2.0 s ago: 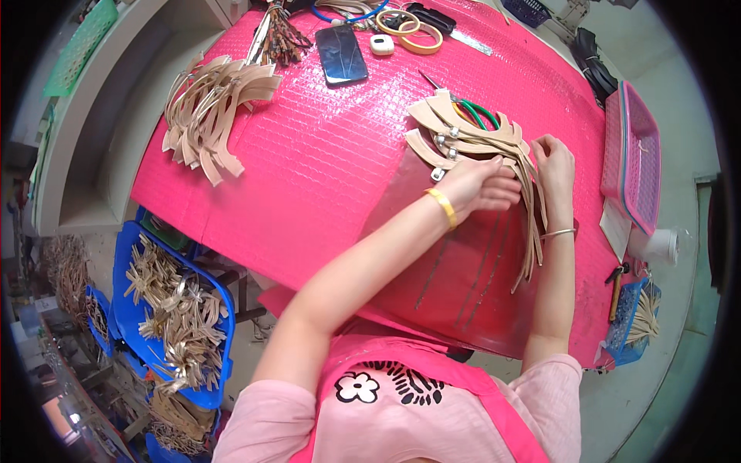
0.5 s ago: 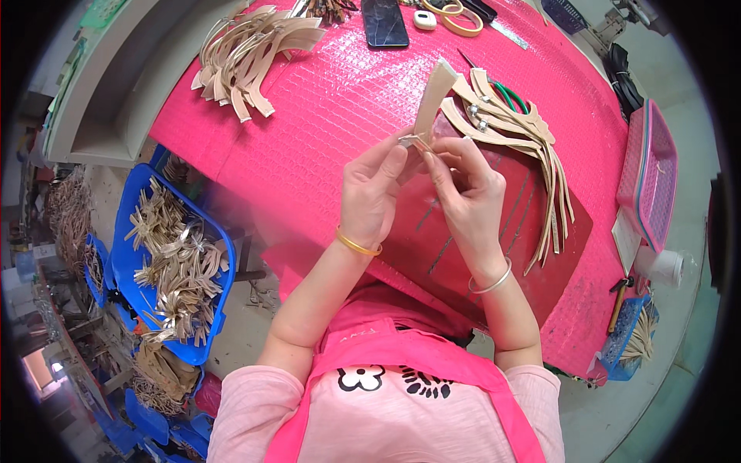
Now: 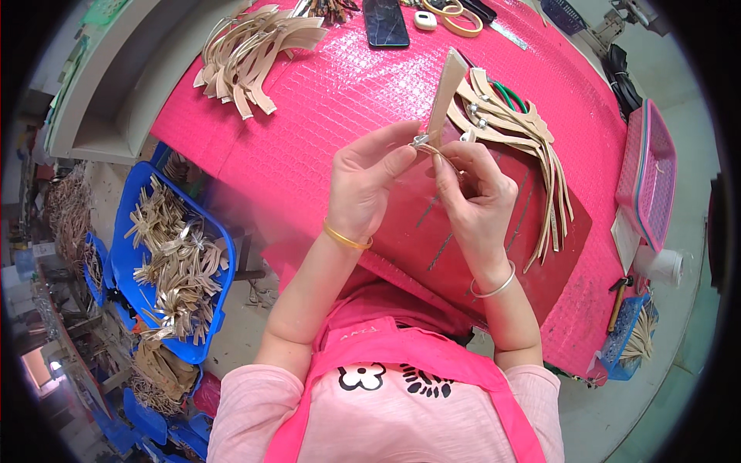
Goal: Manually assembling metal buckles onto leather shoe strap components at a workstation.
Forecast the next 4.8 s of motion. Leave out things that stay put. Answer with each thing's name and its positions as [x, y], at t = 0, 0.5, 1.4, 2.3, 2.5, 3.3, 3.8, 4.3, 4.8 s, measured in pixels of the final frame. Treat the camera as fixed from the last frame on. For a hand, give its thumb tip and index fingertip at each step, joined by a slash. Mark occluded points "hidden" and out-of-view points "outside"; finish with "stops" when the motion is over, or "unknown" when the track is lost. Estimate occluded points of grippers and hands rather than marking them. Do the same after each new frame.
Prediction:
beige leather shoe strap with buckle: [435, 127] [423, 147] [456, 152] [426, 161] [418, 158] [362, 160] [343, 143] [272, 70] [277, 67]
left hand: [405, 151]/[410, 121] [413, 155]/[421, 129] [443, 162]/[462, 161] [432, 188]/[435, 180] [418, 182]/[418, 168] [402, 179]/[402, 162] [388, 168]/[390, 155] [286, 45]/[280, 25] [502, 98]/[508, 103]
right hand: [436, 164]/[442, 157] [441, 181]/[444, 157] [456, 223]/[452, 202] [466, 171]/[462, 163] [463, 168]/[451, 163] [417, 168]/[422, 176] [384, 147]/[392, 149] [503, 96]/[508, 95] [550, 176]/[552, 174]

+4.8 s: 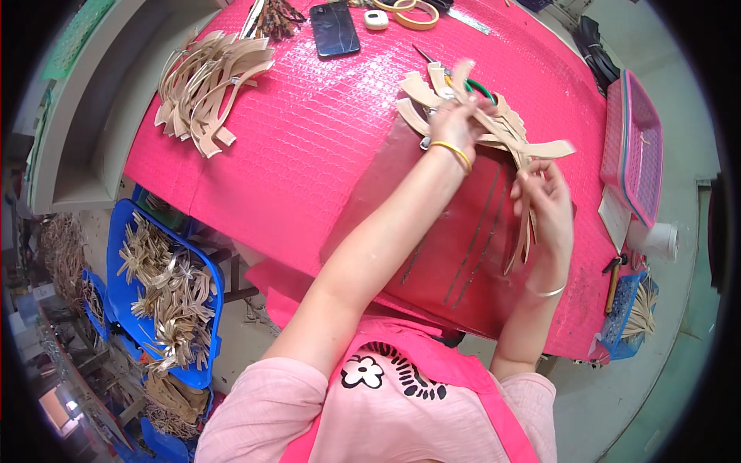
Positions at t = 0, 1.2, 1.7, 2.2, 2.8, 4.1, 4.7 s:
beige leather shoe strap with buckle: [509, 141] [411, 145] [402, 168] [423, 168] [410, 175] [381, 178] [352, 181]
left hand: [465, 92]/[474, 96] [383, 171]/[389, 142] [383, 186]/[391, 173] [407, 192]/[420, 176] [393, 194]/[410, 185] [383, 210]/[386, 185] [395, 203]/[393, 190]
right hand: [525, 172]/[527, 168] [399, 177]/[405, 174] [401, 190]/[403, 179] [437, 223]/[433, 206] [409, 248]/[407, 241] [424, 204]/[415, 213] [424, 194]/[430, 210]

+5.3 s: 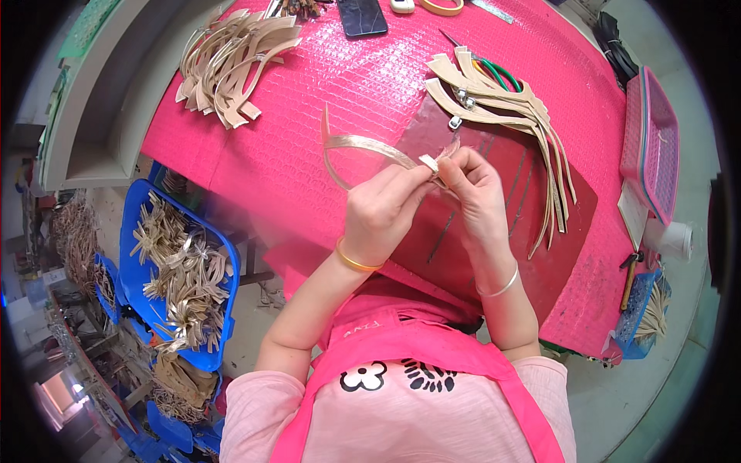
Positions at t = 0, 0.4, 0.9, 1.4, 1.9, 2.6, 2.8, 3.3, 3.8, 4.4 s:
beige leather shoe strap with buckle: [377, 147] [351, 139] [261, 94] stops
beige leather shoe strap with buckle: hidden hidden [521, 107] [515, 101] [459, 153] [411, 142] [403, 139] [404, 127] [409, 132] [404, 152]
left hand: [424, 182]/[421, 167] [390, 176]/[392, 160] [395, 58]/[395, 55] [456, 74]/[458, 72] [388, 91]/[380, 76] [381, 123]/[396, 104] [379, 126]/[390, 106] [384, 138]/[389, 114] [386, 155]/[391, 122] [411, 158]/[426, 154]
right hand: [445, 157]/[447, 168] [384, 114]/[394, 121] [541, 120]/[549, 119] [555, 166]/[564, 149] [468, 262]/[470, 232] [427, 143]/[422, 140] [423, 147]/[427, 140] [412, 155]/[420, 147] [407, 158]/[409, 152] [428, 169]/[427, 148]

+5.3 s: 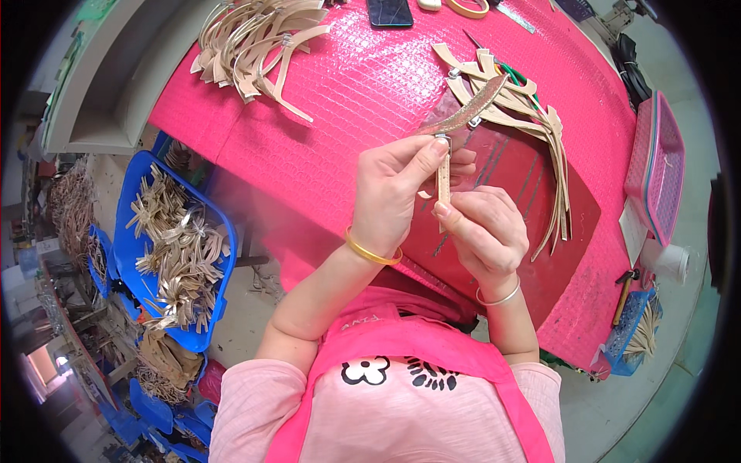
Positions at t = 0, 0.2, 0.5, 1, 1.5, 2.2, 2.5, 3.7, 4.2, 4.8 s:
beige leather shoe strap with buckle: [445, 132] [442, 137] [436, 150] [400, 137] [378, 129] [285, 82] stops
beige leather shoe strap with buckle: hidden hidden hidden hidden hidden [515, 90] [495, 119] [460, 116] [451, 136] [467, 139]
left hand: [439, 144]/[457, 142] [436, 151]/[455, 149] [444, 174]/[453, 184] [424, 158]/[426, 134] [432, 160]/[431, 145] [495, 88]/[502, 112] [444, 63]/[459, 67] [434, 129]/[444, 106] [444, 142]/[457, 145] [451, 147]/[472, 147]
right hand: [444, 220]/[442, 205] [437, 224]/[435, 212] [470, 140]/[469, 143] [454, 150]/[451, 163] [437, 123]/[440, 127] [553, 127]/[559, 127] [525, 232]/[522, 210] [447, 143]/[448, 137] [461, 156]/[463, 146] [468, 210]/[463, 193]

